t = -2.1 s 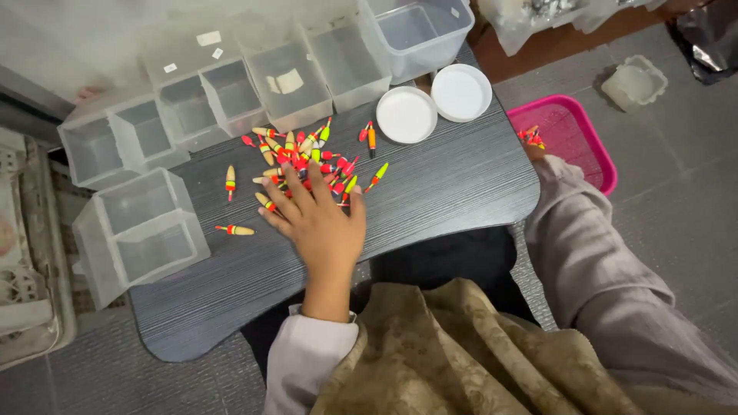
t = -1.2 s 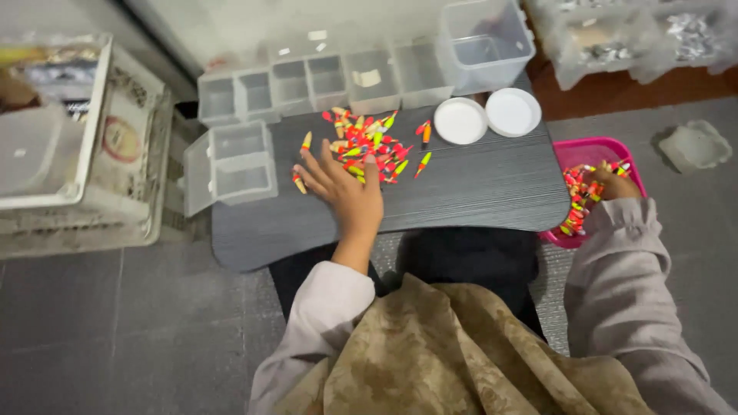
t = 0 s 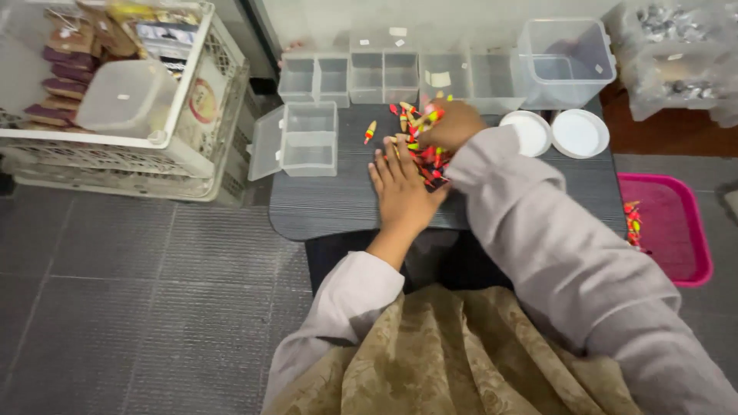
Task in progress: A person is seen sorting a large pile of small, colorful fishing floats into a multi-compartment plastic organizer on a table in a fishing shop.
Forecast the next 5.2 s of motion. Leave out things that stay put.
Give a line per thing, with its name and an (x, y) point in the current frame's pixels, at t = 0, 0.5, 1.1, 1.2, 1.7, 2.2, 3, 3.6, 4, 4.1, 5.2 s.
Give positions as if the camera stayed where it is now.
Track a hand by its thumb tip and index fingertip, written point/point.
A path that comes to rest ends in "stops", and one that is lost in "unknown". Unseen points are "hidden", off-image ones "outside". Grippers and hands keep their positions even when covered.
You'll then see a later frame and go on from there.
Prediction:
handful of colorful fishing floats: hidden hidden hidden hidden hidden hidden hidden (653, 222) (648, 220) (648, 227) (417, 123)
left hand: (451, 189)/(401, 139) (440, 185)/(397, 139) (451, 189)/(404, 142) (454, 188)/(405, 142) (450, 188)/(406, 143) (456, 190)/(417, 145) unknown
right hand: (414, 139)/(424, 115) (406, 123)/(410, 120) (436, 141)/(412, 123) (442, 144)/(414, 127) (444, 141)/(417, 125) (687, 223)/(690, 209) (632, 208)/(644, 202) (632, 224)/(641, 225) (629, 223)/(658, 222) (627, 226)/(654, 227) (413, 141)/(418, 116)

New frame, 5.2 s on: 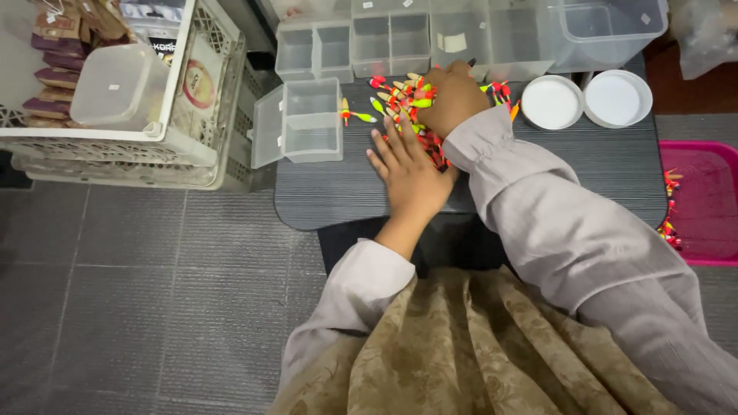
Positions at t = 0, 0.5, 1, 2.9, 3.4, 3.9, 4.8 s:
left hand: (459, 161)/(399, 117) (467, 159)/(404, 118) (467, 168)/(410, 121) outside unknown
right hand: (421, 116)/(426, 86) (436, 95)/(431, 86) (489, 98)/(480, 75) unknown

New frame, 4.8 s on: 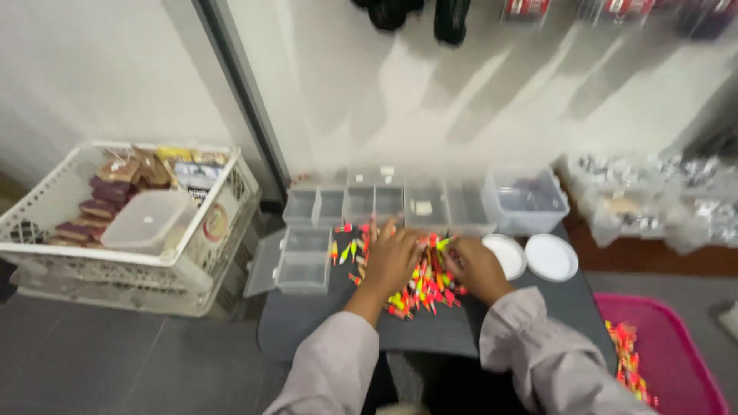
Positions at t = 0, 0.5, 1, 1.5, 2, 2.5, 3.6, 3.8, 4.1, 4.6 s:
right hand: (444, 257)/(448, 250) (442, 250)/(442, 240) stops

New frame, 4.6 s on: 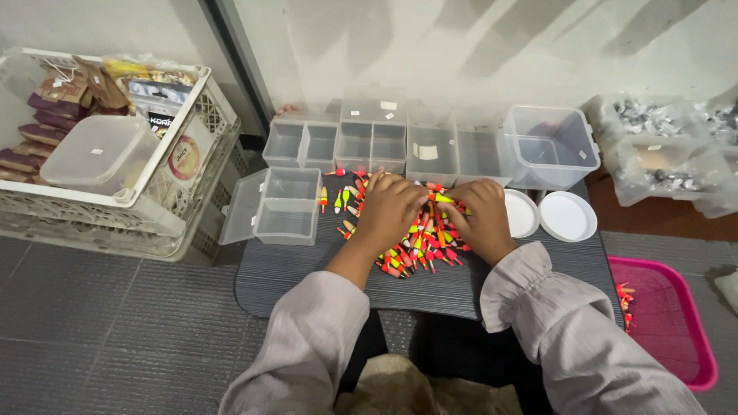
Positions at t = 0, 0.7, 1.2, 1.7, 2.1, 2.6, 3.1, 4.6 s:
neon yellow float with red band: (441, 198) (436, 200) (441, 199) (438, 199) (283, 129) (306, 139) stops
left hand: (425, 201)/(428, 195) (425, 202)/(428, 193) (426, 202)/(427, 194) (417, 198)/(418, 191) (281, 143)/(277, 143) (421, 223)/(422, 211) (419, 223)/(417, 213) (422, 204)/(424, 200)
right hand: (440, 206)/(447, 196) (445, 202)/(452, 203) (440, 207)/(448, 197) (450, 201)/(451, 207) (437, 212)/(440, 205) (426, 248)/(431, 231) (427, 222)/(430, 212) (437, 210)/(442, 197)

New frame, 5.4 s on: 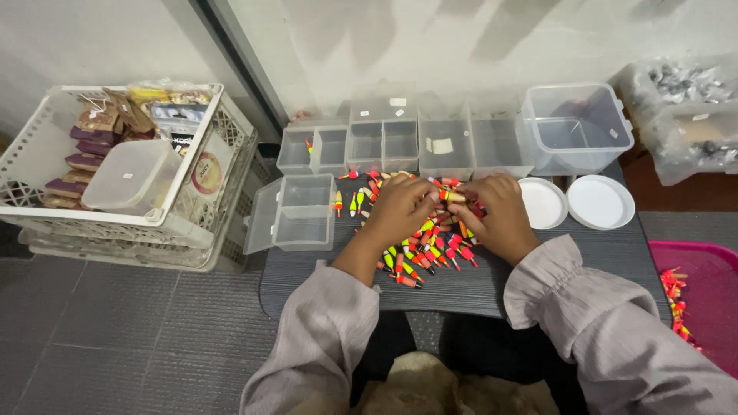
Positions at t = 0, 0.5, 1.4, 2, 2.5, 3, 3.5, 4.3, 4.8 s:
cream float with red band: (452, 196) (452, 199) (451, 199) (451, 198) (451, 199) (540, 135) (535, 119) stops
left hand: (435, 199)/(439, 196) (436, 199)/(438, 197) (436, 198)/(437, 196) (436, 197)/(438, 195) (436, 198)/(438, 195) (433, 187)/(435, 168) (437, 194)/(437, 176) (439, 197)/(441, 186) (439, 199)/(440, 189)
right hand: (452, 206)/(458, 190) (452, 207)/(459, 193) (453, 206)/(458, 193) (452, 206)/(459, 192) (452, 206)/(458, 194) (529, 153)/(540, 152) (457, 205)/(469, 197) (458, 199)/(458, 192) (460, 200)/(462, 194)

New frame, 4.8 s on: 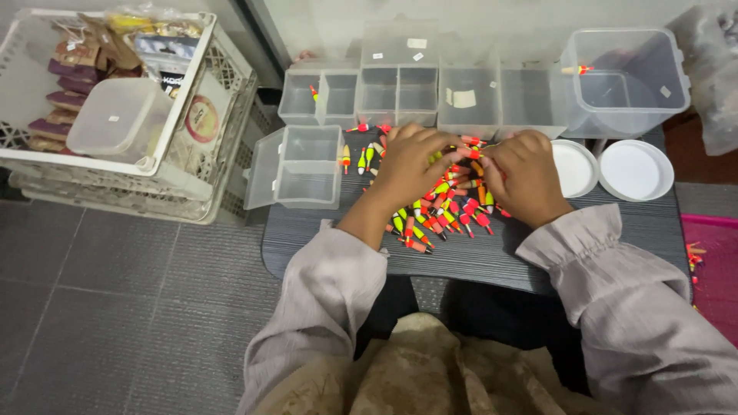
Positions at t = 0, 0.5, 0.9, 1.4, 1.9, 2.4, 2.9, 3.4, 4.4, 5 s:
salmon-red float with black tip: (468, 153) (470, 156) (470, 155) (474, 154) (474, 154) (473, 154) (474, 153) (472, 154) (414, 91) (414, 94)
salmon-red float with red band: hidden hidden hidden hidden hidden hidden hidden hidden (476, 170) (466, 157)
left hand: (461, 158)/(463, 146) (460, 160)/(460, 148) (455, 161)/(456, 152) (459, 158)/(463, 148) (462, 159)/(466, 148) (463, 157)/(468, 146) (462, 157)/(466, 146) (460, 157)/(465, 146) (423, 116)/(425, 100) (452, 160)/(454, 155)
right hand: (482, 160)/(484, 154) (488, 162)/(488, 157) (493, 159)/(491, 160) (492, 159)/(494, 154) (485, 159)/(488, 152) (485, 158)/(486, 150) (485, 157)/(486, 151) (484, 158)/(486, 151) (461, 172)/(467, 163) (473, 161)/(477, 148)

